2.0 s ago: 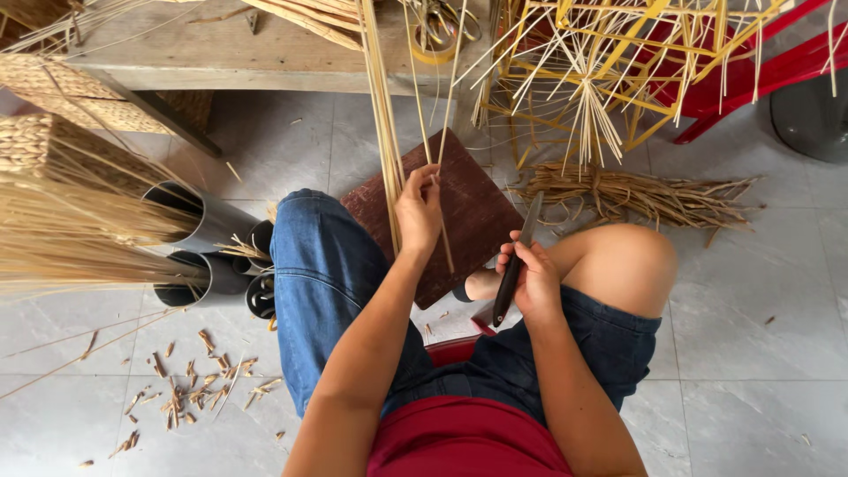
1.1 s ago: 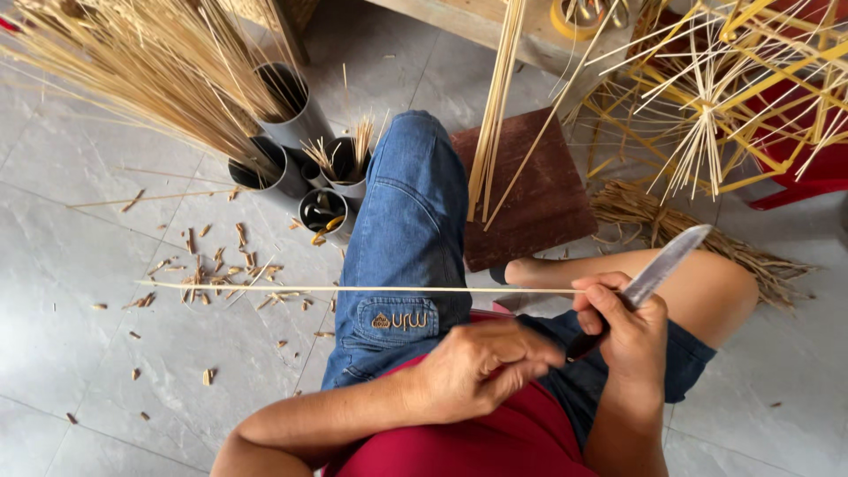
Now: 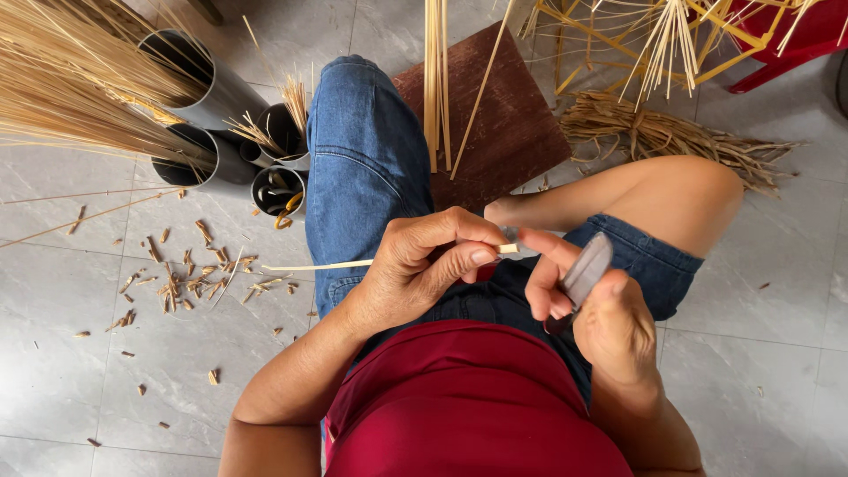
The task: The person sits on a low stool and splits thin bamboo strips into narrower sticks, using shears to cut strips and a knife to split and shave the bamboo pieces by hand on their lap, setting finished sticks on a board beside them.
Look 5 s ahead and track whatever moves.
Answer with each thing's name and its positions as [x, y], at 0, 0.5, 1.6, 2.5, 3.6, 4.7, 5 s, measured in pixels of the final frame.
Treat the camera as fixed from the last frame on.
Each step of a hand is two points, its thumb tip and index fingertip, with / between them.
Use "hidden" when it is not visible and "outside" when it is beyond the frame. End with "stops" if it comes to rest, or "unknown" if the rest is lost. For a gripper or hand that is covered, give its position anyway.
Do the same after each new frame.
knife with red and black handle: [578, 281] [558, 319] [562, 316] [550, 310] [539, 296] [818, 352] [821, 363]
long thin bamboo strip: [384, 261] [384, 254] [372, 250] [372, 258] [398, 272] [625, 220] [751, 203]
left hand: [488, 255]/[501, 245] [489, 259]/[499, 248] [491, 263]/[499, 250] [495, 265]/[504, 252] [506, 255]/[513, 255] [453, 242]/[452, 220] [513, 302]/[519, 304]
right hand: [621, 274]/[531, 236] [579, 294]/[522, 236] [577, 293]/[525, 260] [561, 285]/[531, 260] [548, 266]/[511, 247] outside [758, 335]/[828, 306]

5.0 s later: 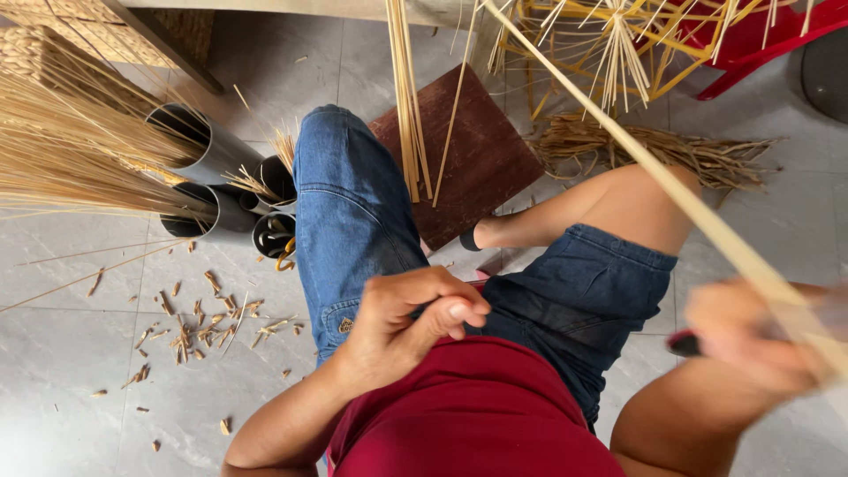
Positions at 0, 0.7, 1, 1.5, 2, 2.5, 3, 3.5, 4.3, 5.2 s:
knife with red and black handle: [762, 331] [491, 270] [543, 232] [622, 209] [545, 234] [579, 216] [617, 205] [586, 209] [620, 242] [571, 235]
long thin bamboo strip: [676, 192] [531, 173] [565, 185] [607, 207] [534, 216] [535, 224] [503, 259] [492, 260] [457, 265] [475, 254]
left hand: [467, 303]/[479, 306] [443, 291]/[448, 317] [435, 320]/[436, 337] [407, 343]/[407, 362] [505, 265]/[513, 242] [471, 278]/[477, 264] [438, 307]/[445, 294] [498, 267]/[507, 247] [454, 268]/[473, 271] [453, 272]/[459, 271]
right hand: [704, 313]/[758, 277] [465, 272]/[491, 236] [521, 232]/[540, 196] [603, 211]/[625, 183] [521, 236]/[539, 204] [556, 216]/[569, 193] [597, 201]/[605, 185] [566, 209]/[574, 190] [598, 213]/[592, 196] [553, 197]/[547, 197]

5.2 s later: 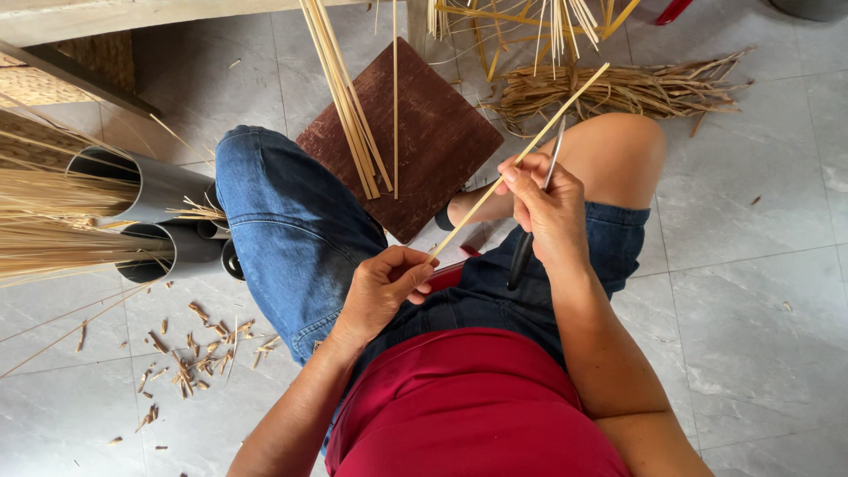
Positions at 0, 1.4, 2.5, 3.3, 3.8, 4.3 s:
knife with red and black handle: [538, 205] [546, 209] [467, 200] [411, 410] [487, 226] [507, 227]
long thin bamboo strip: [444, 244] [372, 166] [313, 137] [330, 136] [319, 120] [339, 117]
narrow split bamboo stick: hidden [395, 122] [352, 74] stops
left hand: [426, 266]/[433, 262] [374, 224]/[379, 228] [300, 120]/[316, 117] [320, 118]/[331, 113] [253, 75]/[259, 75] [371, 218]/[383, 185]
right hand: [512, 170]/[506, 169] [533, 166]/[514, 160] [447, 183]/[412, 185] [513, 410]/[457, 393] [448, 222]/[444, 217] [469, 216]/[466, 229]

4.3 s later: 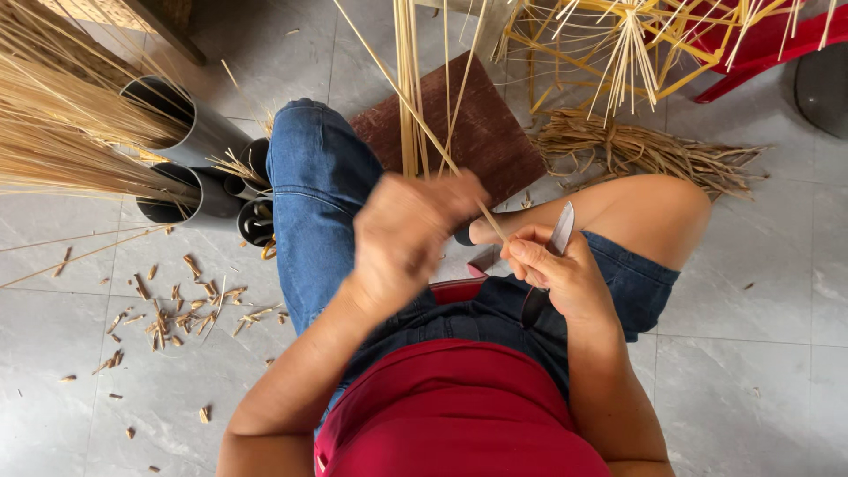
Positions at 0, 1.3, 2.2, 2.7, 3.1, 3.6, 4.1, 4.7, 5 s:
knife with red and black handle: [550, 262] [527, 318] [517, 342] [516, 351] [516, 350] [517, 349] [517, 347] [514, 345] [511, 339]
long thin bamboo strip: [417, 119] [362, 294] [349, 282] [342, 275] [342, 272] [342, 270] stops
left hand: [440, 224]/[472, 198] [453, 287]/[475, 264] [463, 294]/[467, 284] [457, 307]/[462, 292] [457, 304]/[460, 291] [459, 306]/[460, 291] [459, 302]/[460, 288] [458, 304]/[456, 287] [454, 300]/[454, 282]
right hand: [517, 243]/[508, 254] [541, 318]/[508, 251] [533, 333]/[485, 280] [530, 337]/[480, 303] [532, 337]/[480, 304] [532, 336]/[480, 305] [531, 335]/[481, 303] [530, 333]/[479, 298] [525, 327]/[477, 294]

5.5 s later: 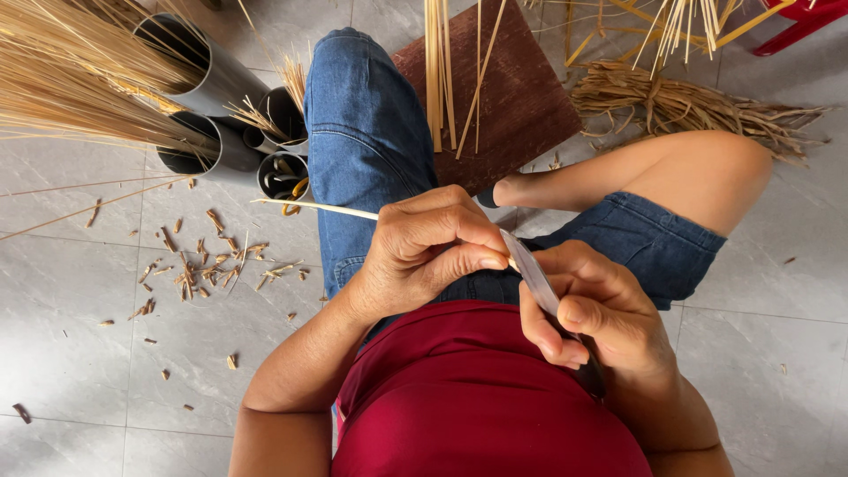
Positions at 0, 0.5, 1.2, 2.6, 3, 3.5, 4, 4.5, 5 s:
knife with red and black handle: [554, 311] [547, 301] [551, 299] [545, 291] [543, 287] [539, 282] [520, 260] [507, 260] [506, 257]
long thin bamboo strip: [378, 217] [374, 211] [378, 212] [373, 221] [371, 221] [370, 226] [360, 230] [346, 240] [347, 236]
left hand: [500, 265]/[500, 246] [494, 257]/[495, 242] [501, 256]/[500, 239] [501, 246]/[500, 230] [500, 244]/[496, 229] [496, 243]/[495, 228] [479, 219]/[478, 210] [456, 226]/[463, 221] [461, 225]/[462, 221]
right hand: [577, 303]/[521, 266] [569, 291]/[517, 256] [575, 291]/[524, 257] [565, 279]/[526, 247] [562, 273]/[524, 243] [557, 268]/[520, 238] [530, 238]/[505, 216] [517, 237]/[482, 214] [517, 233]/[489, 221]

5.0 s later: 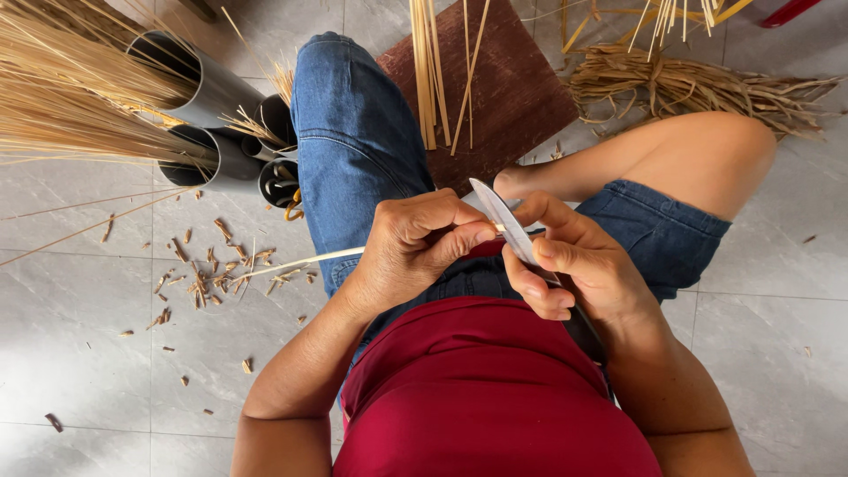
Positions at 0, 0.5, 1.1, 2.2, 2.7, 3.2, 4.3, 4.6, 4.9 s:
knife with red and black handle: [538, 266] [549, 262] [571, 255] hidden hidden hidden [633, 382] [692, 366] [719, 329]
long thin bamboo strip: [367, 249] [372, 262] [388, 291] [424, 301] [414, 309] [403, 308] [573, 355] [607, 337] [598, 305]
left hand: [488, 233]/[489, 229] [493, 231]/[494, 227] [508, 249]/[516, 231] [467, 430]/[454, 434] [473, 432]/[482, 425] [505, 437]/[523, 420] [583, 366]/[577, 334] [549, 319]/[540, 300] [569, 296]/[558, 283]
right hand: [549, 241]/[518, 228] [554, 231]/[521, 226] [578, 221]/[541, 217] [653, 409]/[630, 404] unknown

